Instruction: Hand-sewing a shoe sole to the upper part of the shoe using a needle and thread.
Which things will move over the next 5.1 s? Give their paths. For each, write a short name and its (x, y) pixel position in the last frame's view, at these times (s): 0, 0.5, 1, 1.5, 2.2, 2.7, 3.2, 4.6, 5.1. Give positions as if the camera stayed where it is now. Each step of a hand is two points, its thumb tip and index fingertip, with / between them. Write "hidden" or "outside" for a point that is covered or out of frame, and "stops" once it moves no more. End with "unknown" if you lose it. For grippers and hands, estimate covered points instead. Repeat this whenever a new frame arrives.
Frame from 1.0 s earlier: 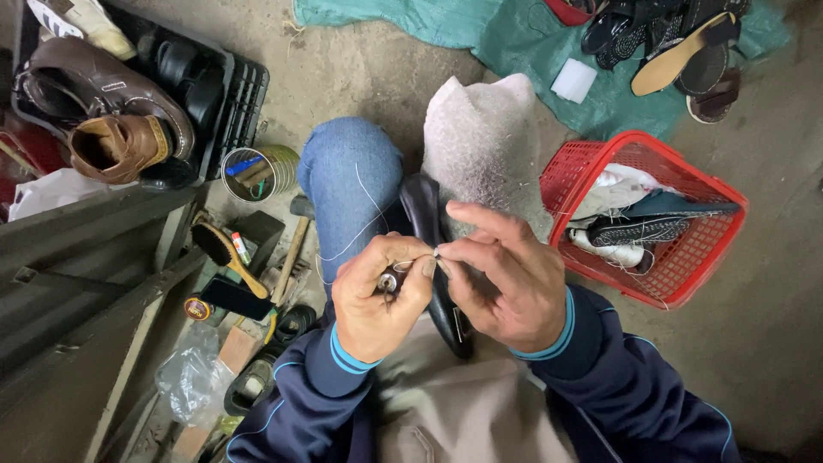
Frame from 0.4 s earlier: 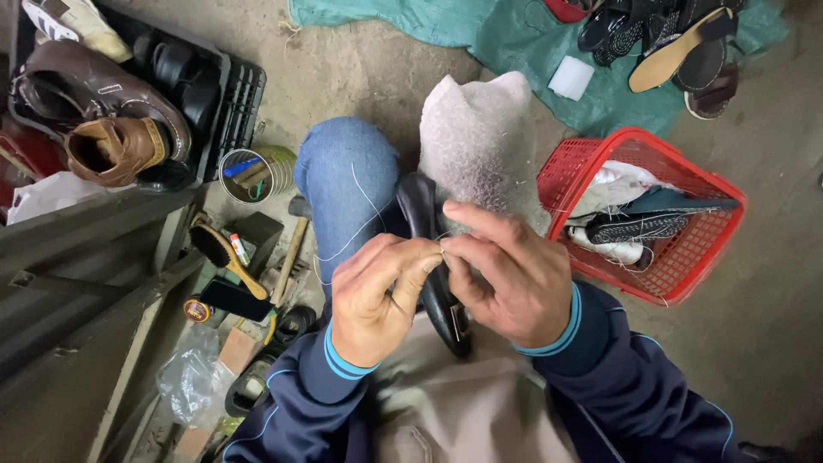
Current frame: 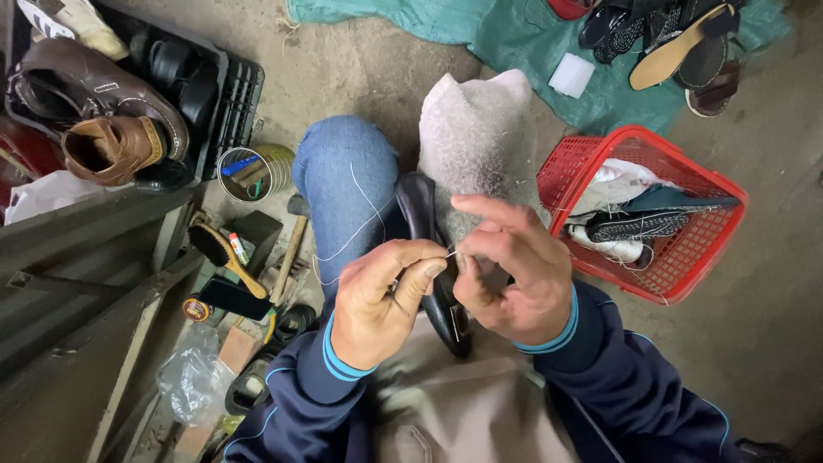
black leather flat shoe: (437, 273) (437, 273) (437, 273) (437, 273) (437, 273) (437, 253) (473, 257) (439, 242) (436, 231)
white sewing thread: (375, 216) (373, 215) (374, 215) (375, 213) (445, 239) (378, 212) stops
sewing awl with hooked needle: (430, 261) (408, 260) (411, 263) (412, 259) (375, 259) (338, 243) (427, 244) (416, 240) hidden
left hand: (437, 258)/(447, 252) (416, 252)/(427, 248) (424, 254)/(433, 252) (417, 249)/(426, 246) (396, 240)/(392, 223) (345, 247)/(344, 210) (414, 271)/(428, 248) (389, 266)/(417, 243) (396, 252)/(428, 224)
right hand: (469, 249)/(458, 252) (474, 250)/(463, 228) (465, 250)/(459, 249) (458, 259)/(450, 235) (518, 224)/(522, 209) (423, 238)/(434, 237) (497, 236)/(478, 217) (434, 268)/(442, 247) (434, 262)/(444, 252)

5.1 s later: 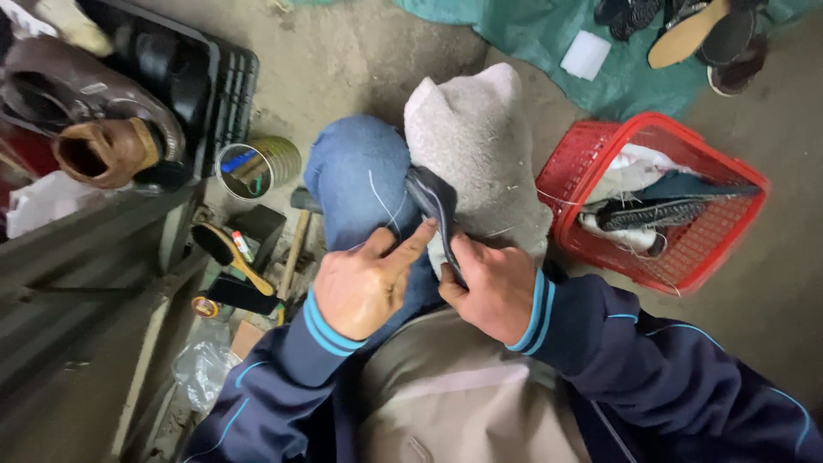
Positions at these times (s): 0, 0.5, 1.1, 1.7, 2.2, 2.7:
black leather flat shoe: (445, 234) (453, 225) (441, 308) (460, 320) (473, 343) (467, 298)
white sewing thread: (391, 216) (391, 216) (372, 194) (519, 212) (475, 257) (539, 227)
sewing awl with hooked needle: hidden hidden hidden (424, 289) (418, 270) (412, 252)
left hand: (403, 259)/(437, 229) (393, 258)/(426, 233) (428, 281)/(442, 219) (440, 264)/(452, 253) (458, 277)/(433, 293) (437, 259)/(428, 242)
right hand: (443, 266)/(453, 255) (452, 260)/(469, 239) (496, 238)/(471, 231) (605, 195)/(604, 176) (505, 259)/(492, 255) (608, 214)/(590, 207)

